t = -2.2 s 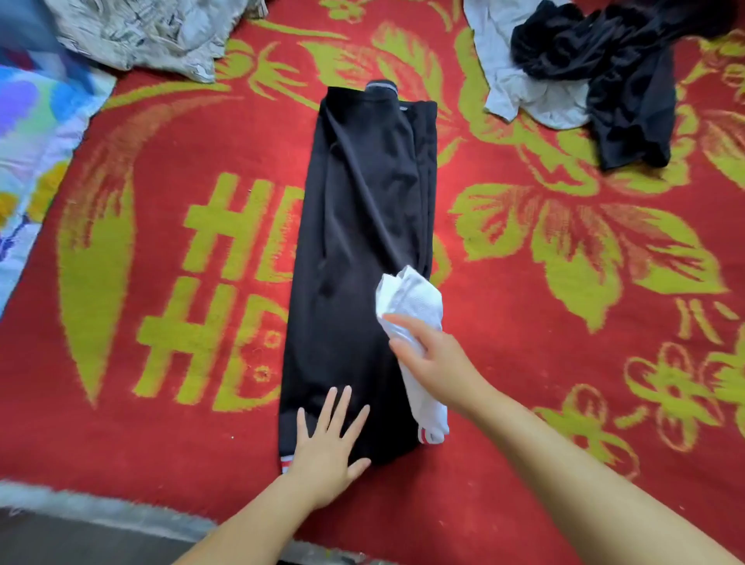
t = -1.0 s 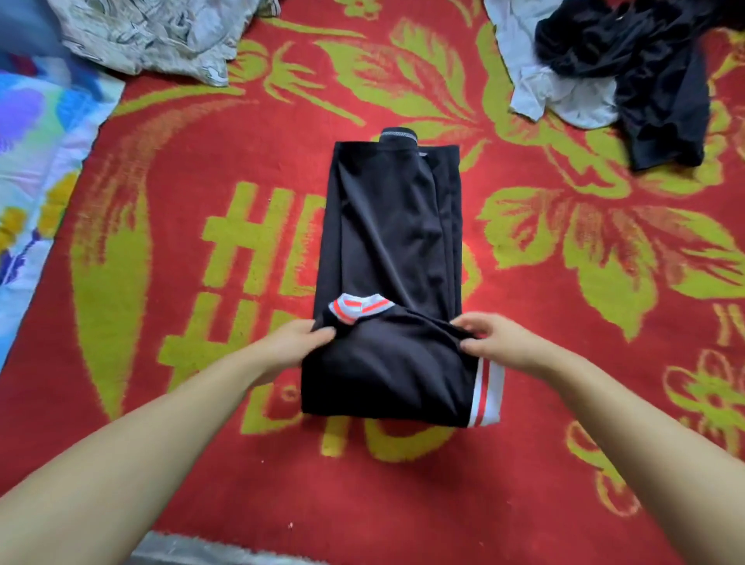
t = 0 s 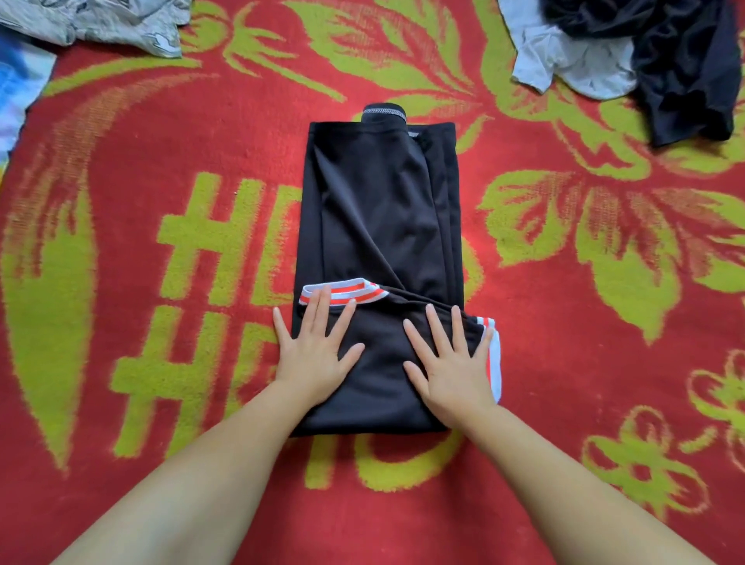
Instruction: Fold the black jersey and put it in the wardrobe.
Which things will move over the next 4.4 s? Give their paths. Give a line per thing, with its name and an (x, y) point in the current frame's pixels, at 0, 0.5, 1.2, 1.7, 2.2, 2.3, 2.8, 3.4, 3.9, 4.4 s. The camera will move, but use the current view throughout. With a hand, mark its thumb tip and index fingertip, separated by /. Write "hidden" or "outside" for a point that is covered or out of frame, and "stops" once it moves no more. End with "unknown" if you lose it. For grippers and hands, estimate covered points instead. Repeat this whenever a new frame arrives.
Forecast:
black jersey with red and white trim: (382, 285) (382, 289) (371, 343) (374, 338) (375, 309) (374, 296) (370, 295) (372, 299) (376, 283) hidden
left hand: (357, 343)/(346, 299) (306, 409)/(363, 363) (292, 315)/(307, 314) (299, 427)/(351, 371) (304, 264)/(316, 271) (314, 248)/(309, 232) (311, 303)/(302, 271) (333, 357)/(320, 309) (320, 323)/(363, 275) (49, 454)/(98, 283)
right hand: (407, 364)/(409, 329) (455, 433)/(413, 366) (446, 326)/(434, 294) (420, 411)/(385, 364) (445, 259)/(421, 244) (441, 251)/(424, 226) (442, 295)/(442, 263) (417, 388)/(413, 322) (425, 319)/(402, 268) (371, 347)/(204, 230)

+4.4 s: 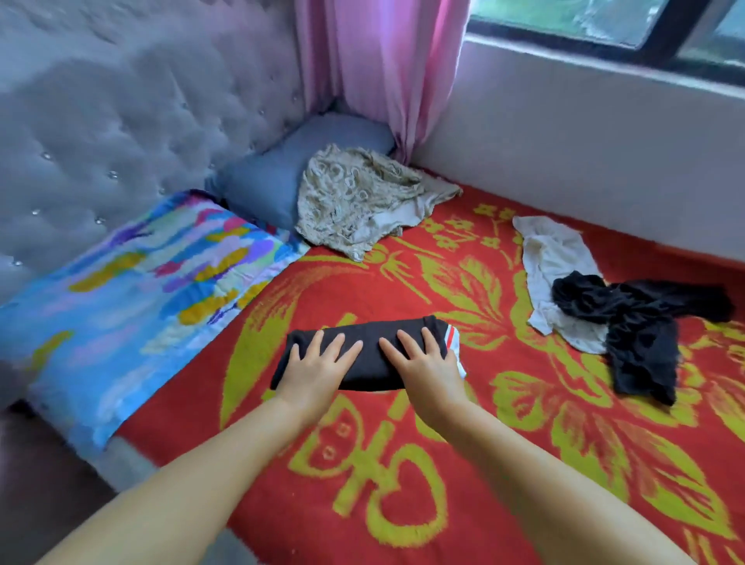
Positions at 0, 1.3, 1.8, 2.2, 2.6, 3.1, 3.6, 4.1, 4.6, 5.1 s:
black jersey with red and white trim: (367, 353) hidden outside outside outside outside outside outside outside hidden

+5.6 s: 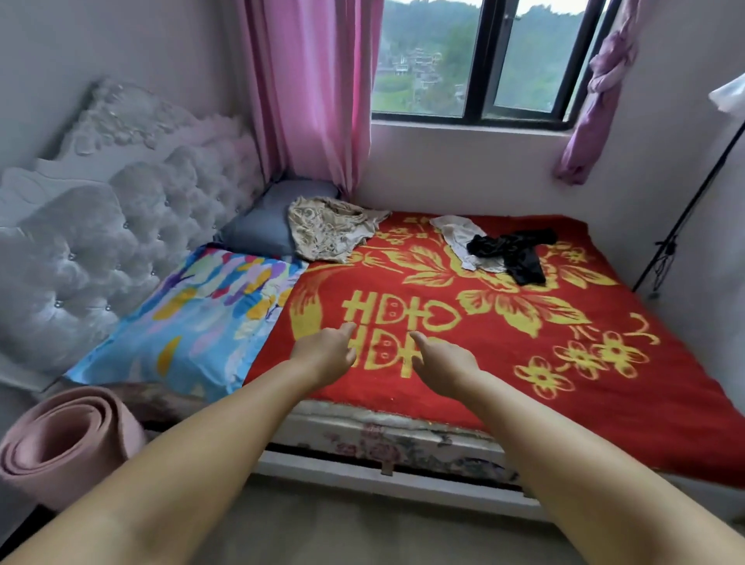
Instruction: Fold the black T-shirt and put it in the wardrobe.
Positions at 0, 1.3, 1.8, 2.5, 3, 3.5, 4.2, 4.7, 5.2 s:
black T-shirt: (514, 250) (514, 250) (514, 250) (518, 259) (507, 282) (524, 258) (514, 212) (517, 176) (532, 197)
left hand: (353, 341)/(354, 317) (529, 289)/(527, 285) (526, 292)/(529, 279) (513, 288)/(518, 290) (486, 321)/(491, 325) (503, 223)/(500, 224) (475, 112)/(474, 119) (494, 54)/(491, 67) (531, 102)/(527, 91)
right hand: (415, 352)/(412, 326) (555, 308)/(555, 311) (537, 313)/(537, 311) (538, 316)/(539, 312) (512, 325)/(521, 307) (552, 231)/(549, 232) (622, 111)/(611, 113) (624, 80)/(631, 92) (599, 41)/(586, 34)

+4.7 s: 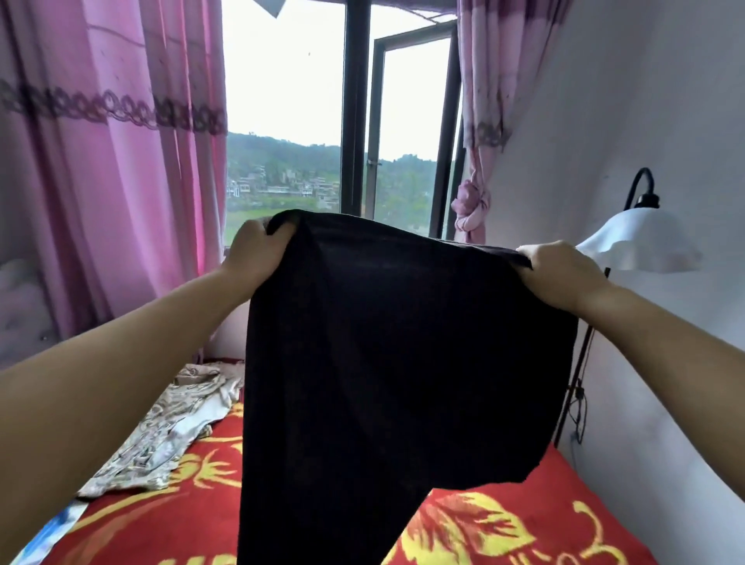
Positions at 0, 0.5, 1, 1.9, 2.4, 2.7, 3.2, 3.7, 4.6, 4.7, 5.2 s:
black T-shirt: (384, 373) (411, 415) (405, 402) (361, 474) (410, 480) (391, 473) (331, 459) (382, 454) (407, 452) stops
left hand: (297, 215)/(297, 234) (371, 289)/(365, 267) (392, 298)/(400, 293) (371, 378)/(363, 374) (347, 368)/(341, 380) (357, 351)/(370, 344) (366, 331)/(383, 297) (352, 309)/(338, 316) (293, 331)/(304, 339) (285, 334)/(301, 338) (304, 344)/(324, 332)
right hand: (503, 255)/(515, 269) (454, 204)/(433, 194) (428, 296)/(454, 255) (398, 336)/(390, 340) (452, 318)/(449, 325) (483, 328)/(485, 327) (362, 366)/(367, 371) (401, 332)/(397, 340) (476, 304)/(481, 321) (470, 303)/(475, 322) (471, 295)/(473, 320)

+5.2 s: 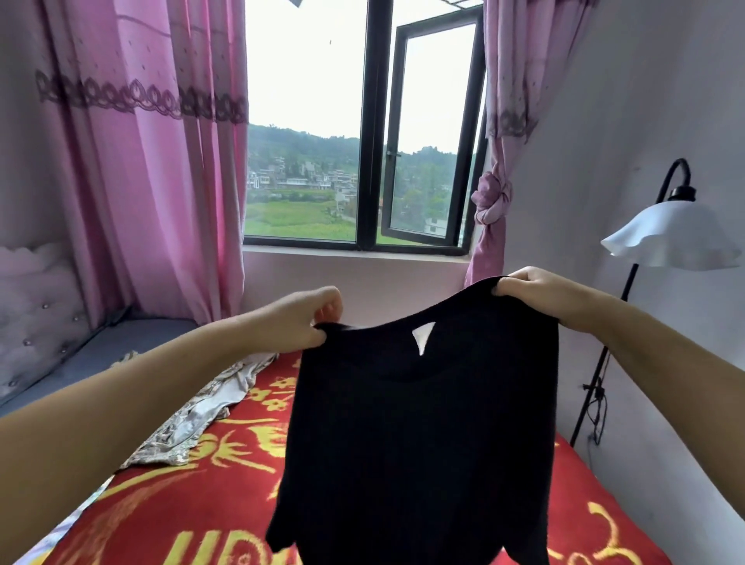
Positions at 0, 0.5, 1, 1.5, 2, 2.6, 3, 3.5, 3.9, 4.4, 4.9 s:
black T-shirt: (421, 443) (422, 445) (404, 463) (387, 441) (386, 441) (400, 432) (361, 419) (354, 403) (368, 401) (366, 329) (369, 551)
left hand: (317, 333)/(338, 321) (348, 337)/(353, 347) (332, 354)/(295, 361) (295, 343)/(295, 358) (382, 320)/(387, 320) (382, 294)/(391, 289) (375, 279)/(374, 279) (342, 251)/(338, 251) (335, 286)/(329, 288) (319, 235)/(319, 232) outside
right hand: (487, 288)/(489, 314) (483, 273)/(491, 298) (516, 349)/(507, 361) (492, 329)/(491, 340) (384, 299)/(378, 319) (422, 312)/(395, 299) (466, 404)/(441, 402) (451, 353)/(448, 353) (500, 389)/(503, 398) (479, 322)/(468, 319) outside

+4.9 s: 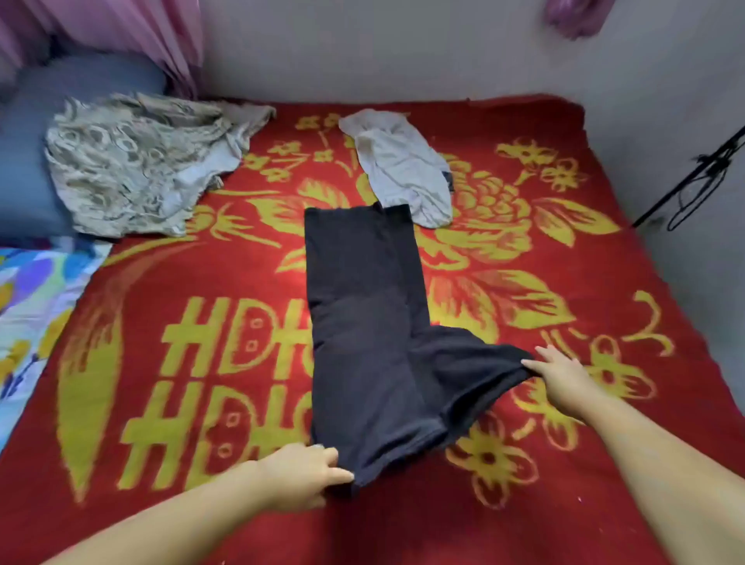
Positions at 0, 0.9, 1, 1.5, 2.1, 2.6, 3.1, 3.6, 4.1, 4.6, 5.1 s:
black T-shirt: (378, 344) (384, 361) (386, 362) (385, 364) (392, 356) (397, 367) (388, 368) (388, 370) (385, 334) (386, 334) (381, 388)
left hand: (323, 492)/(351, 473) (432, 491)/(448, 451) (434, 511)/(453, 471) (444, 509)/(454, 470) (431, 520)/(439, 463) (408, 531)/(428, 482) (355, 513)/(382, 479) (360, 480)/(387, 475) (350, 358)/(335, 344) (358, 421)/(388, 385) (339, 402)/(353, 405)
right hand: (556, 383)/(522, 362) (493, 358)/(498, 361) (521, 379)/(518, 381) (460, 351)/(463, 353) (487, 380)/(513, 380) (509, 382)/(516, 379) (450, 459)/(415, 419) (449, 474)/(428, 467) (422, 351)/(434, 323) (433, 408)/(400, 381) (419, 391)/(411, 379)

